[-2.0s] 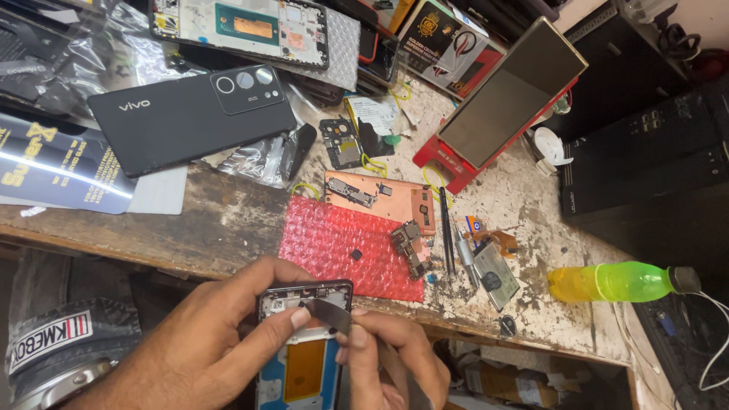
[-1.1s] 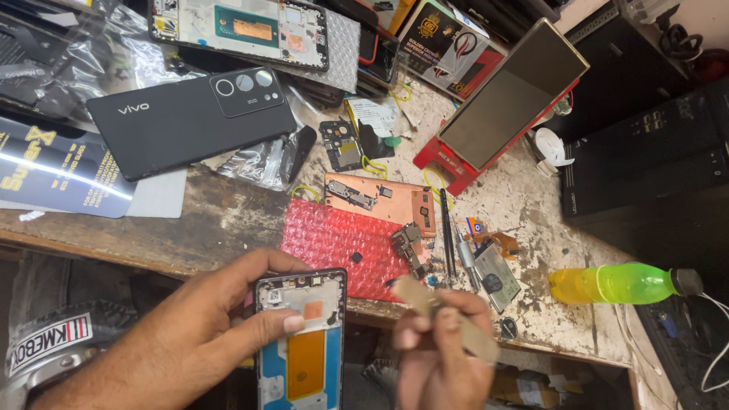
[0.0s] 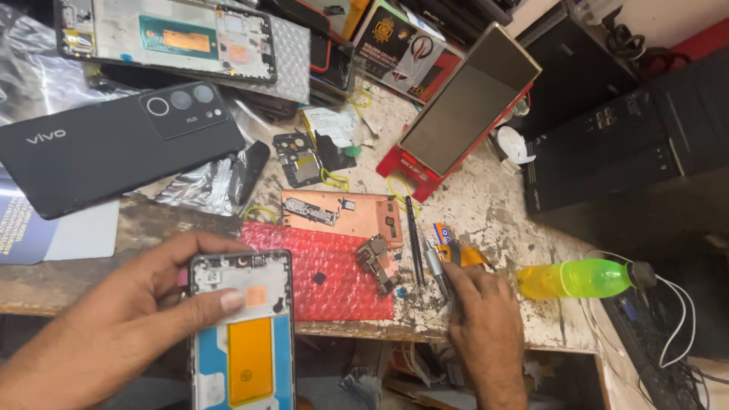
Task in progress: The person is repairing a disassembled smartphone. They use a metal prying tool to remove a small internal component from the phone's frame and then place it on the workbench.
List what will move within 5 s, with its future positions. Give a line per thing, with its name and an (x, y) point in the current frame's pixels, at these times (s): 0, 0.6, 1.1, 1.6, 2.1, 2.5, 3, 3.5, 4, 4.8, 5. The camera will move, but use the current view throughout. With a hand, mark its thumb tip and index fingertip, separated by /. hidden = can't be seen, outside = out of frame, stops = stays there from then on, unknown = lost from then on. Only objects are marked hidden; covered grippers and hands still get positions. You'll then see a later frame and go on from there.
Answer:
phone frame with blue and orange film: (243, 367) (251, 358) (247, 362) (248, 368) (243, 370) (241, 368) (239, 371) (230, 377) (229, 382) stops
small black square component: (320, 278) (320, 278) (320, 278) (316, 274) (313, 272) (360, 268) (359, 272) (308, 279) (260, 306) (263, 302) (259, 299)
left hand: (237, 296)/(243, 258) (238, 297)/(250, 255) (238, 300)/(253, 259) (243, 308)/(259, 264) (250, 303)/(259, 265) (246, 306)/(257, 265) (245, 304)/(254, 266) (239, 300)/(261, 292) (240, 315)/(252, 316) (244, 322)/(271, 235) (250, 320)/(275, 243)
right hand: (464, 303)/(451, 263) (331, 294)/(344, 279) (315, 288)/(330, 277) (316, 285)/(323, 273) (316, 278)/(321, 271) (370, 271)/(363, 265) (371, 275)/(362, 274) (311, 294)/(307, 279) (265, 321)/(252, 303) (261, 317)/(265, 297) (259, 315)/(258, 294)

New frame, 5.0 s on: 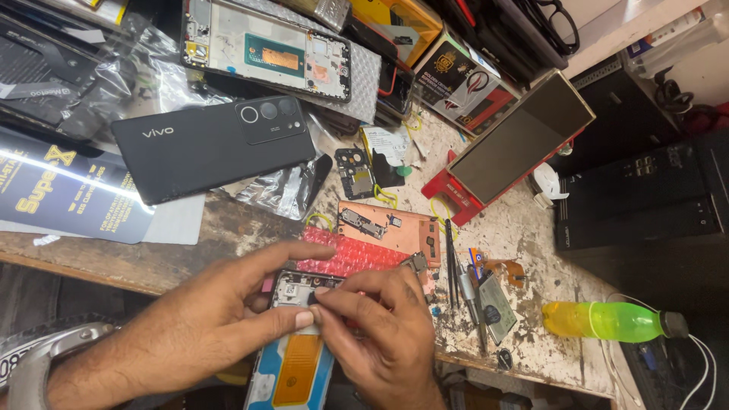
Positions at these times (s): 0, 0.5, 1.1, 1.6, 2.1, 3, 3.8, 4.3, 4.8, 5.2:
phone frame with blue and orange film: (290, 374) (289, 376) (290, 377) (287, 379) (294, 373) (274, 322) (307, 298) (319, 291) (355, 293) (342, 284)
small black square component: (313, 298) (312, 300) (312, 302) (308, 304) (309, 290) (288, 241) (340, 242) (350, 241) (378, 247) (371, 245)
left hand: (315, 316)/(336, 248) (293, 310)/(320, 282) (296, 309)/(322, 283) (299, 311)/(322, 289) (292, 297)/(309, 277) (264, 274)/(265, 233) (316, 264)/(315, 226) (339, 257)/(328, 218) (360, 262)/(362, 222) (314, 136)/(309, 76)
right hand: (318, 313)/(325, 293) (315, 318)/(322, 299) (326, 311)/(348, 255) (317, 309)/(336, 259) (343, 303)/(354, 261) (453, 300)/(456, 281) (440, 318)/(446, 304) (521, 320)/(525, 311) (454, 278)/(466, 259) (451, 282)/(464, 260)

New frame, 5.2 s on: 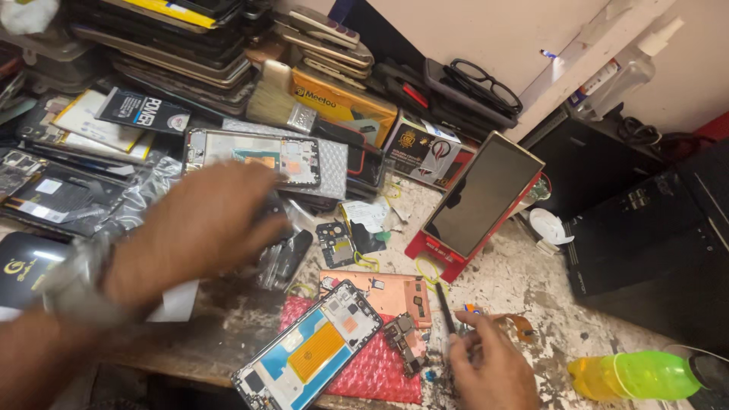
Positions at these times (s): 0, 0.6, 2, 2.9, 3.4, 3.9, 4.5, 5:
black tweezers: (449, 322) (519, 335) (451, 399) outside (385, 405) outside outside outside
silver phone frame with teal and copper patch: (252, 157) (261, 165) (275, 397) outside (279, 381) outside (268, 362) (258, 356)
left hand: (284, 225)/(277, 185) (267, 194)/(267, 145) (290, 399)/(296, 338) outside/(282, 351) (268, 373)/(267, 327) (234, 396)/(281, 392) outside/(271, 357) outside/(262, 355)
right hand: (452, 341)/(464, 318) (526, 355)/(519, 329) (419, 399)/(435, 384) outside/(398, 401) (388, 408)/(376, 382) outside/(365, 379) outside outside

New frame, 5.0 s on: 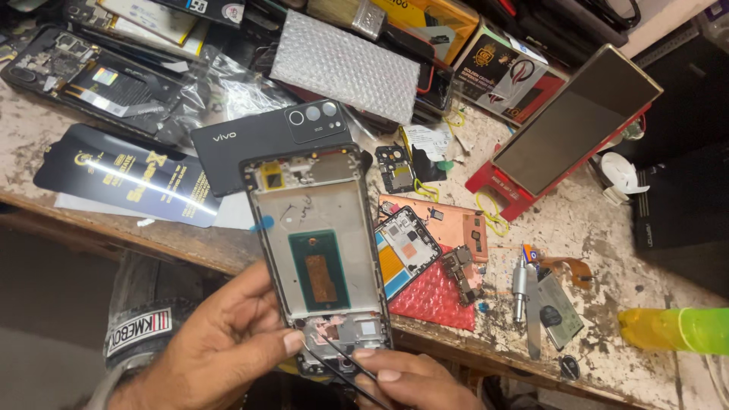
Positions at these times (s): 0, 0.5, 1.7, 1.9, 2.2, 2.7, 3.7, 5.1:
black tweezers: (359, 378) (394, 374) (373, 335) (372, 334) (380, 337) (400, 390) (393, 380) (288, 350)
silver phone frame with teal and copper patch: (318, 264) (304, 264) (263, 292) (262, 296) (261, 273) (322, 281) (323, 306) (277, 289)
left hand: (291, 342)/(323, 264) (294, 350)/(310, 270) (286, 359)/(302, 304) (283, 357)/(301, 305) (280, 352)/(301, 294) (268, 342)/(304, 246) (271, 351)/(312, 270) (227, 281)/(307, 268)
right hand: outside/(392, 379) (375, 360)/(402, 358) (369, 342)/(371, 332) (368, 340)/(371, 332) (366, 342)/(376, 332) (397, 409)/(408, 375) (404, 374)/(409, 355) (309, 364)/(307, 345)

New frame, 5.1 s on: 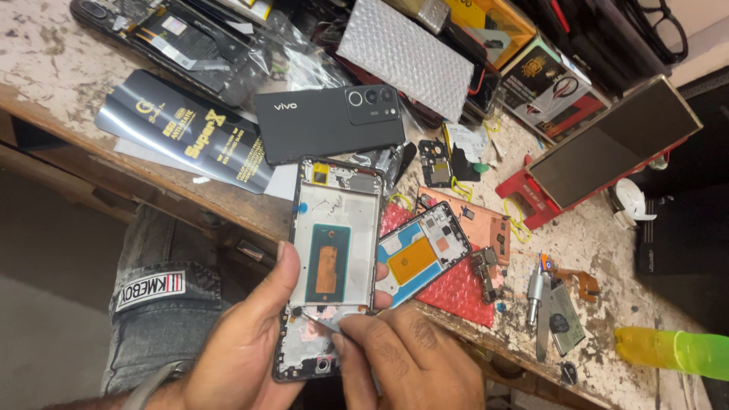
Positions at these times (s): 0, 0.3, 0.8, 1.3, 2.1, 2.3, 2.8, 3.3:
black tweezers: (330, 326) (322, 327) (327, 329) (325, 335) (320, 344) (313, 347) (310, 348) (308, 352)
left hand: (283, 250)/(361, 249) (277, 250)/(358, 252) (283, 253)/(359, 252) (279, 259)/(361, 262) (276, 260)/(369, 258) (267, 260)/(365, 255) (264, 267)/(362, 261) (263, 273)/(359, 269)
right hand: (347, 342)/(352, 324) (338, 333)/(341, 317) (340, 336)/(345, 323) (337, 346)/(342, 328) (344, 355)/(340, 339) (338, 366)/(337, 347) (333, 360)/(333, 347) (339, 364)/(327, 350)

